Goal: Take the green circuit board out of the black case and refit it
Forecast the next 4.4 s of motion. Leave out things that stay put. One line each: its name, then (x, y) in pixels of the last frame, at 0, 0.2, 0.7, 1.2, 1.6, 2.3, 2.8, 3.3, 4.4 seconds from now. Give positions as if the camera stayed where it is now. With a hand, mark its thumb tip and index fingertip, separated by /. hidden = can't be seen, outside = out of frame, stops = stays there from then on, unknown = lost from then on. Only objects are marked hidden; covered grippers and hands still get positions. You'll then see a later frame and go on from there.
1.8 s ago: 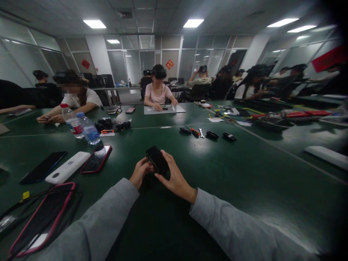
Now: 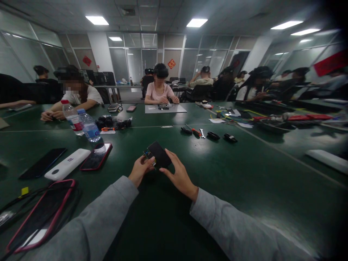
black plastic case: (159, 155) (160, 154) (170, 152) (170, 158) (168, 158) (170, 163) (171, 166) stops
green circuit board: (149, 156) (149, 155) (153, 156) (153, 156) (153, 156) (153, 157) (150, 158) (163, 155) (163, 166)
left hand: (154, 158)/(153, 155) (154, 158)/(153, 155) (153, 157)/(152, 154) (153, 157)/(152, 153) (153, 157)/(151, 153) (152, 157)/(151, 153) (154, 160)/(151, 155) (159, 167)/(155, 159) (164, 173)/(161, 162)
right hand: (162, 169)/(166, 150) (166, 165)/(166, 150) (181, 152)/(180, 145) (179, 151)/(173, 152) (174, 155)/(172, 153) (177, 154)/(177, 159) (157, 173)/(153, 160) (173, 156)/(170, 150) (165, 180)/(160, 158)

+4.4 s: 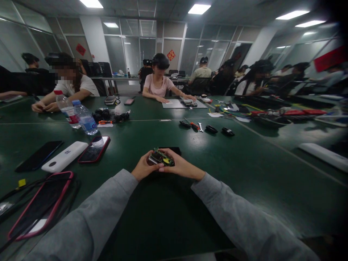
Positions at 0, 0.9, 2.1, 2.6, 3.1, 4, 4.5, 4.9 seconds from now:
black plastic case: (171, 152) (168, 154) (212, 149) (224, 146) (236, 142) (154, 161) (156, 159) (160, 155)
green circuit board: (162, 158) (167, 148) (214, 144) (226, 142) (238, 140) (153, 156) stops
left hand: (163, 165)/(160, 154) (152, 149)/(153, 146) (152, 150)/(155, 149) (152, 150)/(156, 151) (149, 149)/(155, 150) (149, 150)/(147, 145) (152, 150)/(150, 143) (160, 158)/(157, 151)
right hand: (164, 171)/(159, 150) (169, 155)/(164, 142) (215, 147)/(214, 138) unknown

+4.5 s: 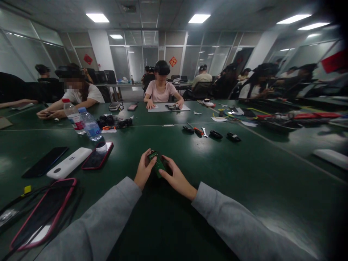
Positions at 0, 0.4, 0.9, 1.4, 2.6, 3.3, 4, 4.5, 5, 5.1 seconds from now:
black plastic case: (159, 167) (163, 162) (165, 160) (165, 161) (170, 152) (170, 161) stops
green circuit board: (157, 164) (156, 162) (156, 161) (155, 159) (159, 162) (159, 163) (156, 162) (163, 156) (161, 161) (163, 161)
left hand: (155, 158)/(153, 151) (163, 166)/(160, 158) (161, 164)/(158, 155) (160, 162)/(158, 156) (156, 160)/(152, 156) (155, 160)/(151, 157) (157, 161)/(151, 158) (158, 161)/(153, 157) (159, 163)/(156, 159) (160, 164)/(156, 159)
right hand: (161, 171)/(162, 156) (165, 170)/(165, 153) (164, 170)/(168, 154) (163, 172)/(168, 156) (179, 151)/(173, 151) (172, 160)/(169, 156) (167, 168)/(166, 154) (170, 162)/(169, 151) (169, 164)/(164, 161) (167, 171)/(164, 161)

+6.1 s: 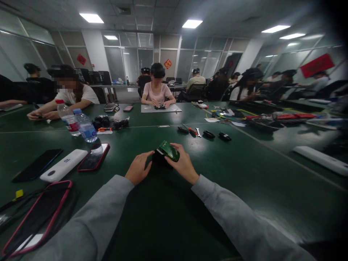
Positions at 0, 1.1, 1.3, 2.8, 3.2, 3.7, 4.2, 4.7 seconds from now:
black plastic case: (161, 158) (159, 161) (162, 160) hidden (243, 149) (153, 166) (156, 168) (159, 169)
green circuit board: (168, 151) (162, 153) (165, 154) hidden (246, 147) (154, 163) (155, 164) (156, 166)
right hand: (168, 157)/(171, 144) (163, 160)/(162, 147) (166, 161)/(164, 148) unknown

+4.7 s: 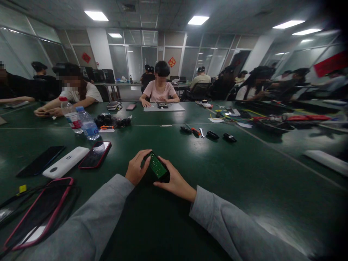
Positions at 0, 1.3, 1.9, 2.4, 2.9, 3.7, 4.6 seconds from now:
black plastic case: (159, 170) (161, 161) (157, 160) (159, 156) (160, 154) hidden (170, 157)
green circuit board: (157, 166) hidden (151, 166) (152, 160) (153, 160) stops
left hand: (149, 159)/(152, 151) (156, 161)/(155, 156) (151, 158)/(153, 156) stops
right hand: (157, 185)/(159, 157) (161, 175)/(162, 155) (163, 171)/(165, 153) (163, 170)/(167, 151) (167, 166)/(167, 151) unknown

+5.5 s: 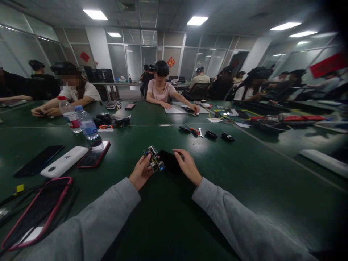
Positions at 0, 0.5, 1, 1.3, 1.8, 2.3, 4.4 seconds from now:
green circuit board: (154, 159) (161, 161) (163, 159) (162, 161) (165, 164) (173, 147) hidden
left hand: (151, 156)/(153, 153) (154, 160)/(155, 155) (157, 163)/(154, 157) (158, 165)/(157, 160) (164, 172)/(161, 165) (145, 154)/(148, 152) (149, 155)/(151, 154)
right hand: (176, 154)/(173, 152) (163, 171)/(161, 155) (172, 161)/(165, 154) (169, 164)/(164, 160) (166, 177)/(164, 161) (171, 153)/(173, 142) unknown

